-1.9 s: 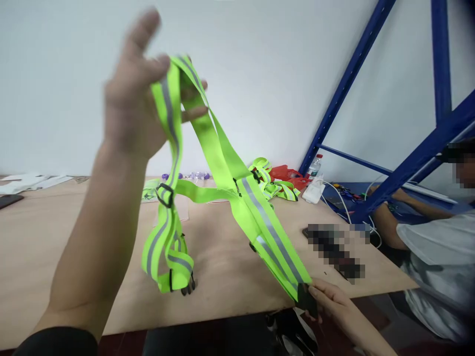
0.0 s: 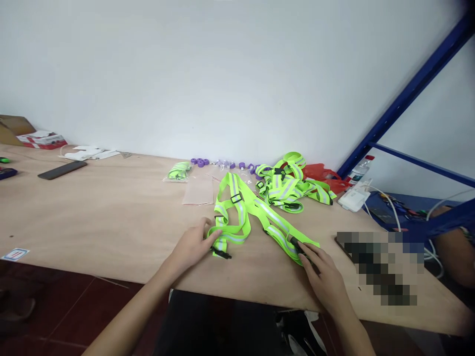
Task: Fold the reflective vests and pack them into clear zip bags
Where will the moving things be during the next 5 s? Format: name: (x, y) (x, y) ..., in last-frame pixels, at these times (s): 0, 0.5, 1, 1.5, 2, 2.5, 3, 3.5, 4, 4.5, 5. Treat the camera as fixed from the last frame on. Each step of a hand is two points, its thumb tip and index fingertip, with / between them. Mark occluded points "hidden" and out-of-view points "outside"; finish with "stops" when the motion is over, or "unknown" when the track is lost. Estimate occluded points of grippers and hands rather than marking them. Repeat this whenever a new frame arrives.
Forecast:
neon green reflective strap vest: (251, 206) (252, 208) (255, 211) (255, 211) (257, 213) (257, 213) (260, 218) (254, 210) (240, 227) (241, 252) (243, 251)
left hand: (220, 229)/(216, 228) (208, 266)/(213, 246) (242, 279)/(245, 271) (266, 277)/(262, 256) (271, 273)/(262, 267) (264, 277)/(258, 264) (257, 257)/(260, 252) (203, 194)/(202, 206) (163, 204)/(160, 222) (156, 213)/(152, 228) (181, 240)/(180, 253)
right hand: (301, 256)/(297, 244) (309, 255)/(323, 267) (302, 252)/(307, 241) unknown

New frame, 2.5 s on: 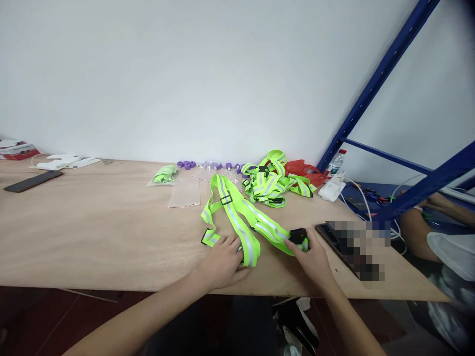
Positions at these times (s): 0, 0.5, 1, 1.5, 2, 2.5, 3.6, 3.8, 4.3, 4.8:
neon green reflective strap vest: (242, 210) (244, 214) (236, 207) (224, 224) (226, 247) (228, 247) (225, 242) (228, 237) (231, 239) (228, 236)
left hand: (250, 270)/(244, 258) (243, 251)/(246, 247) (183, 194)/(185, 206) (145, 208)/(143, 225) (137, 217)/(134, 232) (164, 241)/(165, 254) (144, 265)/(153, 271) (146, 258)/(150, 265) (147, 235)/(148, 253) (151, 261)/(150, 283)
right hand: (286, 238)/(294, 239) (296, 245)/(292, 248) (317, 242)/(316, 239) (313, 248)/(304, 243) (332, 237)/(320, 232) (296, 244)/(277, 238) (216, 194)/(211, 188) (227, 189)/(223, 186) (202, 224)/(198, 214) (206, 199)/(204, 198)

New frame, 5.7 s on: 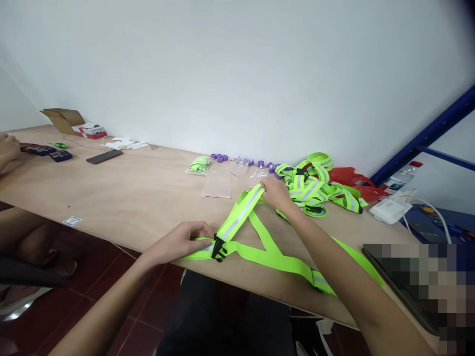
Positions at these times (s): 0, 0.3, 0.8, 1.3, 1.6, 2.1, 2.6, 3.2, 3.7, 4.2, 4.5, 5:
neon green reflective strap vest: (263, 233) (265, 233) (265, 237) (273, 230) (273, 230) (273, 223) (281, 215) (274, 208) (279, 198) (281, 187) (287, 190) (305, 213)
left hand: (214, 242)/(212, 243) (212, 229)/(211, 233) (263, 200)/(254, 198) (256, 200)/(252, 201) (256, 189)/(253, 195) (257, 177)/(243, 179) (257, 163)/(262, 161) (252, 142)/(250, 140) (248, 123)/(244, 131) (236, 112)/(237, 118) (223, 87)/(229, 90) unknown
right hand: (267, 190)/(262, 190) (269, 200)/(263, 198) (270, 205)/(273, 201) unknown

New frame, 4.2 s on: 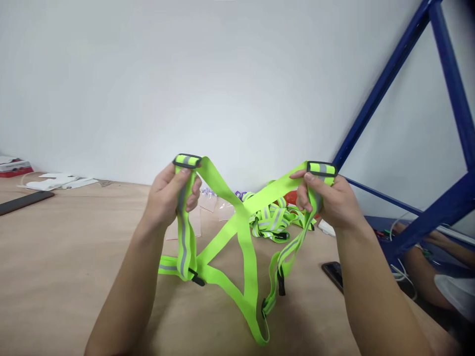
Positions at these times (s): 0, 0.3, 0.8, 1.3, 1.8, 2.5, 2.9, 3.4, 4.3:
neon green reflective strap vest: (243, 233) (247, 241) (259, 279) (229, 285) (226, 265) stops
left hand: (196, 168)/(198, 170) (180, 157)/(187, 155) (106, 77)/(153, 88) (213, 207)/(211, 210) (213, 206)/(210, 200) (236, 300)/(241, 300) (219, 297)/(229, 302) (227, 321)/(232, 310) (226, 318)/(230, 312)
right hand: (304, 174)/(294, 178) (317, 187)/(304, 186) (440, 167)/(415, 161) unknown

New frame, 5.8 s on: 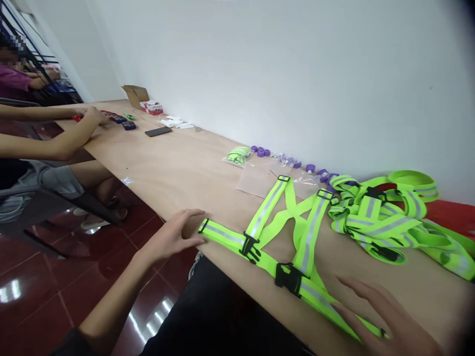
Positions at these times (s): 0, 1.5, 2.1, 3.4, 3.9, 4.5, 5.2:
neon green reflective strap vest: (286, 237) (287, 251) (287, 248) (290, 243) (289, 240) (293, 241) (307, 225)
left hand: (208, 237)/(209, 213) (253, 272)/(259, 253) (257, 263)/(266, 249) (257, 264)/(267, 249) (260, 260)/(273, 248) (264, 260)/(279, 248) (287, 234)/(296, 221)
right hand: (325, 293)/(323, 275) (292, 288)/(294, 269) (293, 284)/(305, 263) (300, 294)/(299, 275) (300, 295)/(300, 276) (307, 295)/(303, 268) (327, 261)/(325, 247)

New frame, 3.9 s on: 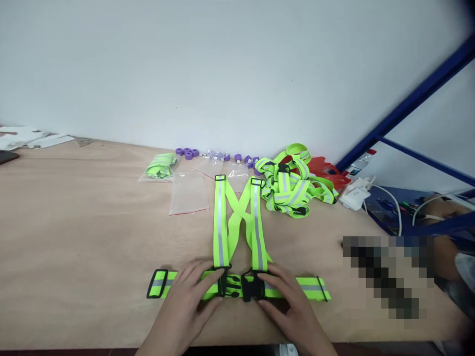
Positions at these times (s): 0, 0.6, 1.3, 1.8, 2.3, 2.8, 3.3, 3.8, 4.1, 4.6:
neon green reflective strap vest: (239, 247) (243, 248) (249, 224) (247, 221) (248, 223) (249, 224) (251, 225) (250, 227) (249, 230) (250, 231)
left hand: (219, 293)/(227, 270) (223, 290)/(233, 267) (236, 245)/(239, 227) (236, 238)/(238, 222) (238, 240)/(243, 222) (240, 243)/(244, 222) (248, 248)/(245, 227) (240, 252)/(244, 223) (202, 257)/(210, 225) (201, 245)/(200, 233)
right hand: (262, 296)/(258, 275) (267, 291)/(257, 267) (271, 249)/(266, 234) (265, 243)/(264, 229) (266, 242)/(265, 229) (265, 243)/(264, 230) (263, 248)/(261, 234) (263, 250)/(260, 233) (290, 252)/(292, 244) (313, 261)/(299, 250)

